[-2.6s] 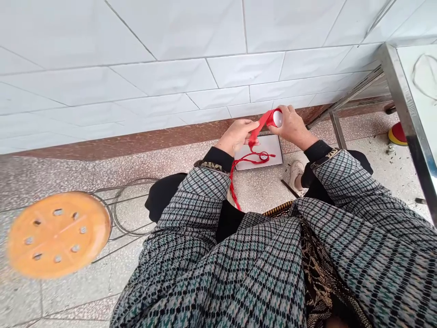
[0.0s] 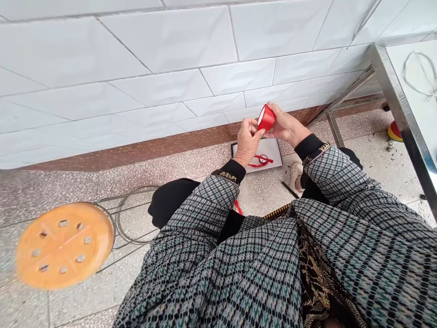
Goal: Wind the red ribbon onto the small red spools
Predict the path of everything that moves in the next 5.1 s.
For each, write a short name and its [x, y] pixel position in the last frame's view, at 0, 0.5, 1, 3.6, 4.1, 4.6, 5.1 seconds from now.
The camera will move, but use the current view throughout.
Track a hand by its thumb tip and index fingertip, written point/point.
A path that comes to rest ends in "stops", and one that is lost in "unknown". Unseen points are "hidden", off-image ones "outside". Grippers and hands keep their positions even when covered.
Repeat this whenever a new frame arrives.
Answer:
wide red ribbon spool: [266, 118] [266, 123] [260, 116] [314, 84] [286, 80] [278, 83] [266, 88]
left hand: [264, 131]/[260, 124] [267, 138]/[261, 109] [268, 125]/[254, 103] unknown
right hand: [266, 92]/[265, 113] [260, 96]/[261, 118] [261, 102]/[259, 105] [313, 75]/[315, 70] [276, 75]/[289, 65] unknown

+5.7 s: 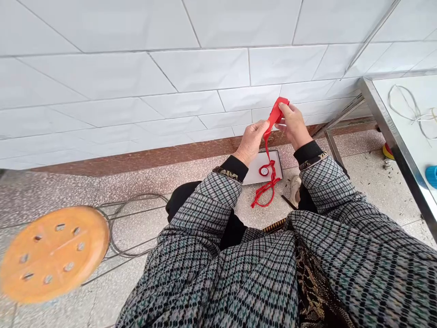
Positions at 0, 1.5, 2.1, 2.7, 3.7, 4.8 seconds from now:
wide red ribbon spool: [279, 109] [280, 121] [280, 129] [279, 121] [282, 123] [278, 126]
left hand: [272, 117]/[268, 133] [279, 136]/[275, 115] [281, 145]/[276, 121] [285, 127]/[281, 126] [281, 133]/[280, 141] [278, 136]/[270, 107]
right hand: [277, 99]/[278, 105] [281, 104]/[278, 117] [278, 110]/[272, 127] [273, 118]/[275, 116] [283, 105]/[281, 117] [283, 105]/[271, 129]

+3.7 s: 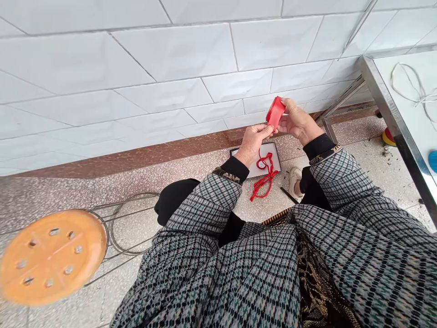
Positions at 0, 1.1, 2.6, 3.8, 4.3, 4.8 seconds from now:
wide red ribbon spool: [276, 112] [271, 115] [335, 75] [268, 104] [271, 101] [269, 101]
left hand: [276, 123]/[275, 132] [272, 126]/[262, 95] unknown
right hand: [277, 92]/[275, 106] [276, 91]/[264, 119] [331, 70]/[334, 66] unknown

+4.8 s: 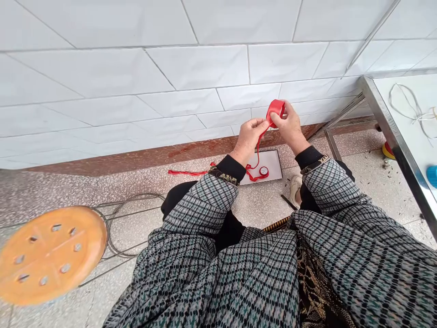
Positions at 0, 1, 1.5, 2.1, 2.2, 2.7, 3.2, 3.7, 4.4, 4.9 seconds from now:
wide red ribbon spool: [276, 112] [277, 113] [276, 114] [276, 116] [275, 117] [272, 119] [272, 120] [271, 121] [269, 139] [239, 166]
left hand: [269, 123]/[269, 127] [272, 126]/[270, 127] [267, 121]/[265, 123] [270, 122]/[264, 137] [268, 121]/[263, 137] [268, 135]/[261, 142] [269, 129]/[267, 130] [268, 133]/[260, 143] [270, 155]/[267, 128] [241, 171]/[238, 157]

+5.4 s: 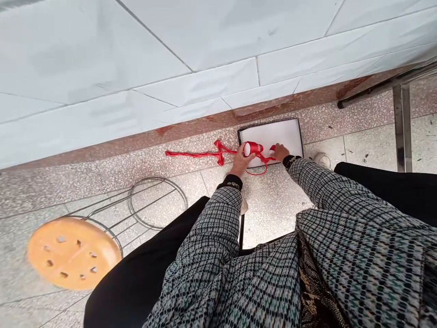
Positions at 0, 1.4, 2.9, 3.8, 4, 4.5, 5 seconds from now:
wide red ribbon spool: [251, 149] [291, 137] [289, 131] [284, 151] [294, 167] [287, 173] [285, 128]
small red ribbon spool: [273, 149] hidden [289, 192] stops
left hand: [257, 152]/[248, 140] [294, 145]/[295, 129] [281, 138]/[284, 92] [274, 176]/[289, 112] [279, 180]/[292, 119] [280, 184]/[291, 114] [293, 124]/[285, 77]
right hand: [271, 155]/[276, 148] [285, 143]/[292, 131] [304, 124]/[284, 123] unknown

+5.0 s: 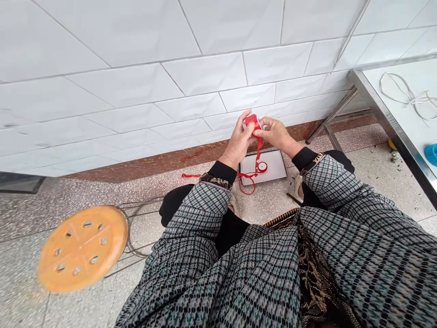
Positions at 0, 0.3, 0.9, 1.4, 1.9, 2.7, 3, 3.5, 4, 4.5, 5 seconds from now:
wide red ribbon spool: [253, 125] [251, 125] [262, 120] [262, 122] [263, 126] [257, 121] [260, 124] [259, 122] [261, 125] [262, 128] [258, 124]
left hand: [252, 119]/[252, 111] [257, 126]/[252, 113] [263, 133]/[257, 132] [263, 130]/[261, 136] [262, 137]/[256, 122] [263, 125]/[253, 116] [265, 132]/[252, 118] [265, 128]/[258, 123] [266, 135]/[257, 125] [266, 140]/[261, 124] [266, 132]/[260, 126]
right hand: [252, 131]/[259, 131] [250, 132]/[254, 131] [259, 106]/[262, 122] [262, 113]/[267, 122] [265, 116]/[269, 121] [254, 117]/[261, 125] [264, 118]/[267, 119] [260, 118]/[262, 122] [263, 118]/[269, 124] [266, 120]/[267, 122] [254, 119]/[263, 129]

